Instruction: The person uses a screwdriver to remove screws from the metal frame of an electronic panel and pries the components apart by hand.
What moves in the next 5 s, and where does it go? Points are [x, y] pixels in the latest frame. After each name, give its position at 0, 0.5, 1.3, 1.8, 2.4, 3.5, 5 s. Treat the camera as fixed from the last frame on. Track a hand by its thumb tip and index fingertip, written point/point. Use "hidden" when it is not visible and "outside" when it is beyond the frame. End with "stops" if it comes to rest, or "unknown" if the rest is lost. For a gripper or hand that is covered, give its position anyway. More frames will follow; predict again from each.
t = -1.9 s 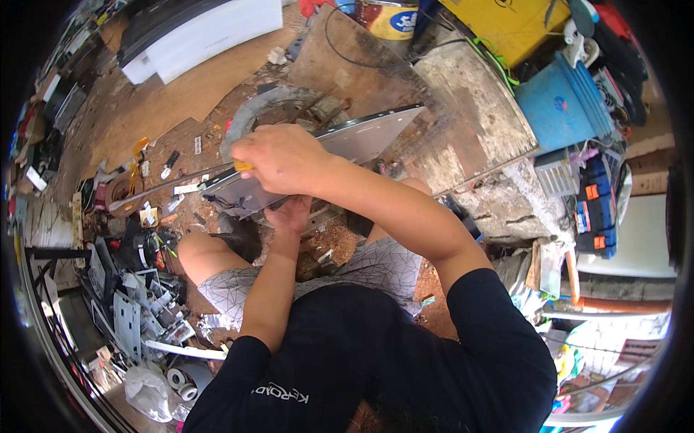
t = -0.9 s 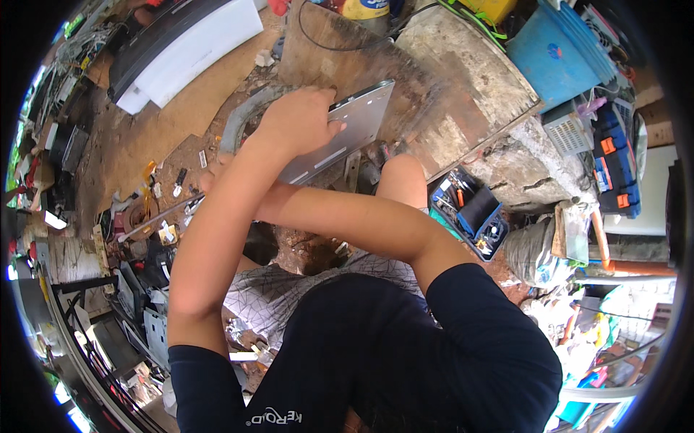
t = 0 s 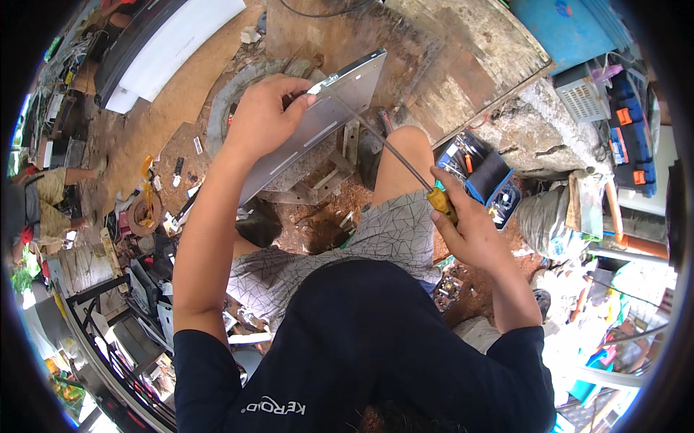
long yellow-handled screwdriver: [412, 170] [406, 175] [399, 172] [381, 175] [409, 167] [421, 163] [451, 113]
flat metal-backed display panel: [304, 135] [303, 133] [300, 133] [302, 136] [303, 132] [311, 123] [306, 126]
right hand: [439, 214]/[440, 172] [430, 226]/[425, 191] [424, 225]/[418, 187] [398, 222]/[396, 188] [441, 220]/[423, 175] [437, 209]/[434, 174] [489, 155]/[468, 121]

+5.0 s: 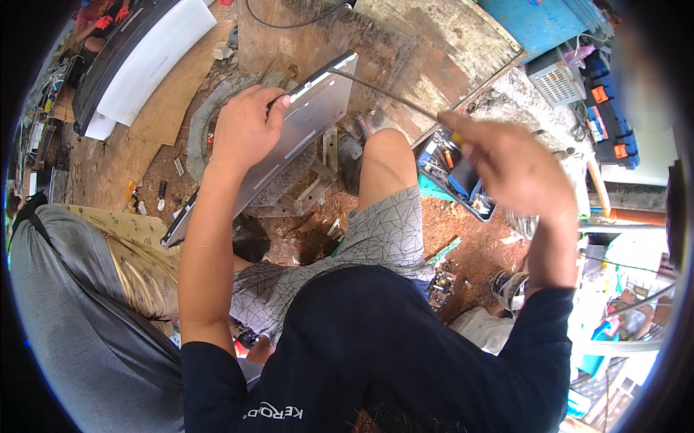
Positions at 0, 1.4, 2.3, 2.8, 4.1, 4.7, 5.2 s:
long yellow-handled screwdriver: [428, 114] [339, 165] [336, 168] [336, 177] [333, 178] [348, 158] [322, 138]
flat metal-backed display panel: [287, 139] [257, 154] [254, 154] stops
left hand: [285, 98]/[281, 95] [229, 135]/[235, 120] [229, 138]/[234, 120] [231, 134]/[229, 123] [229, 135]/[231, 126] [231, 136]/[230, 125] [232, 143]/[232, 125]
right hand: [469, 150]/[445, 119] [387, 197]/[363, 168] [387, 206]/[362, 169] [372, 219]/[354, 181] [372, 222]/[353, 183] [384, 196]/[365, 162] [376, 150]/[340, 120]

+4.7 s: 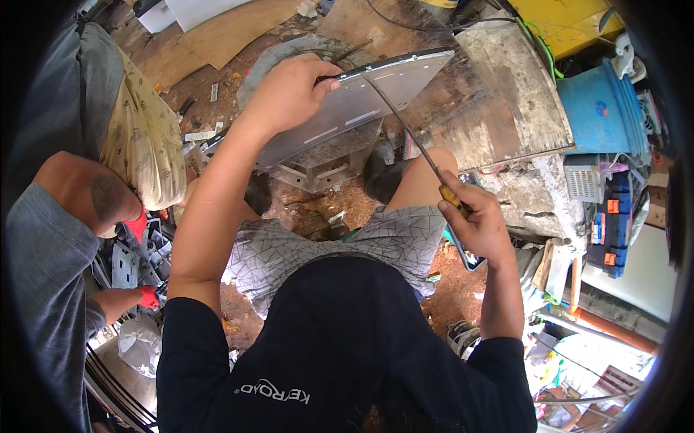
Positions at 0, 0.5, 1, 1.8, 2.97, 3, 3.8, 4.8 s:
long yellow-handled screwdriver: [428, 159] [453, 132] [460, 119] [403, 161] [399, 163] [399, 163] [387, 169] [393, 148]
flat metal-backed display panel: [336, 108] [338, 108] [329, 110] [326, 109] [333, 109] [332, 109] [333, 109] [313, 114]
left hand: [332, 81]/[334, 71] [329, 88]/[335, 73] [274, 109]/[280, 91] [289, 101]/[284, 85] [296, 88]/[291, 88] [297, 88]/[292, 88] [293, 94]/[290, 88] [253, 111]/[256, 103]
right hand: [443, 205]/[442, 169] [491, 165]/[473, 127] [502, 150]/[477, 120] [444, 216]/[429, 178] [441, 219]/[426, 181] [441, 219]/[427, 181] [424, 225]/[409, 185] [444, 205]/[423, 166]

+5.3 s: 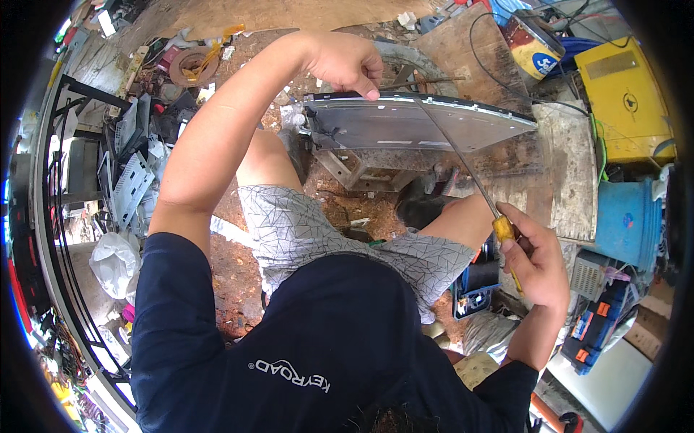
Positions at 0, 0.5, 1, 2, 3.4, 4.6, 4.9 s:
long yellow-handled screwdriver: [479, 186] [471, 187] [420, 190] [447, 153] [490, 105] [533, 118] [580, 137]
flat metal-backed display panel: [412, 123] [412, 123] [410, 122] [406, 123] [391, 125] [425, 109] [458, 107]
left hand: [375, 100]/[369, 91] [399, 103]/[395, 86] [401, 100]/[398, 85] [410, 93]/[399, 91] [407, 79]/[401, 85] [254, 55]/[277, 50] [243, 19]/[276, 12]
right hand: [504, 246]/[500, 208] [494, 252]/[493, 217] [453, 249]/[450, 209] [502, 183]/[472, 160] [472, 109]/[482, 96] [516, 117]/[508, 112] [557, 133]/[547, 118]

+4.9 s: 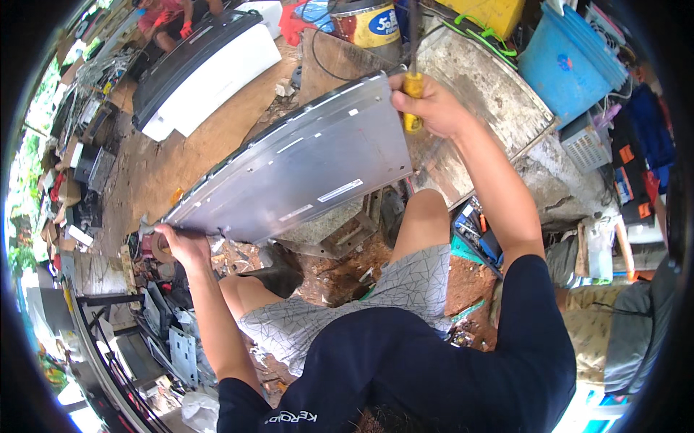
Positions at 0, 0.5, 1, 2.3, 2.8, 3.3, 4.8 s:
long yellow-handled screwdriver: [413, 71] [263, 65] [170, 104] [252, 120] [276, 111] [392, 42] [362, 37]
flat metal-backed display panel: [304, 168] [304, 172] [298, 166] [288, 212] [302, 205] [316, 176] [301, 190]
thin black plastic bezel: hidden hidden hidden [327, 189] [347, 184] [287, 101] [232, 146]
left hand: [153, 226]/[170, 198] [210, 217]/[228, 194] [242, 226]/[254, 209] [233, 143]/[161, 137] [258, 136]/[176, 115] [265, 144]/[269, 118] [225, 174]/[219, 160]
right hand: [386, 99]/[373, 93] [267, 133]/[274, 119] [187, 151]/[195, 131] [270, 198]/[280, 166] [308, 181]/[305, 159] [402, 92]/[402, 83] [369, 77]/[372, 72]

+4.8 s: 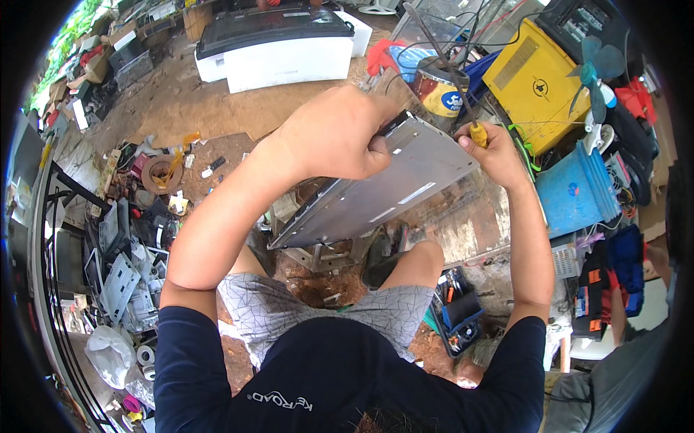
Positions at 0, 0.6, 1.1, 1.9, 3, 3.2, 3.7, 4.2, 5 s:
long yellow-handled screwdriver: [468, 113] [475, 121] [488, 130] [518, 142] [521, 146] [521, 147] [522, 144] [523, 147] [529, 168]
flat metal-backed display panel: [385, 186] [377, 190] [375, 197] [399, 186] [398, 187] [399, 188] [402, 185] [404, 187] [411, 192]
thin black plastic bezel: [388, 126] [386, 129] [370, 109] [369, 162] [373, 159] [374, 161] [375, 157] [376, 160] [374, 144]
left hand: [366, 139]/[369, 126] [368, 143]/[375, 131] [381, 122]/[376, 115] [343, 197]/[337, 198] [282, 224]/[294, 215] [282, 223]/[294, 215] [282, 221]/[294, 212] [283, 221]/[295, 211] [294, 209]/[304, 205]
right hand: [458, 140]/[459, 138] [460, 139]/[459, 137] [456, 144]/[456, 135] [484, 150]/[490, 145] [491, 152]/[492, 152] [491, 152]/[493, 151] [492, 151]/[493, 151] [494, 153]/[495, 152] [504, 166]/[506, 164]

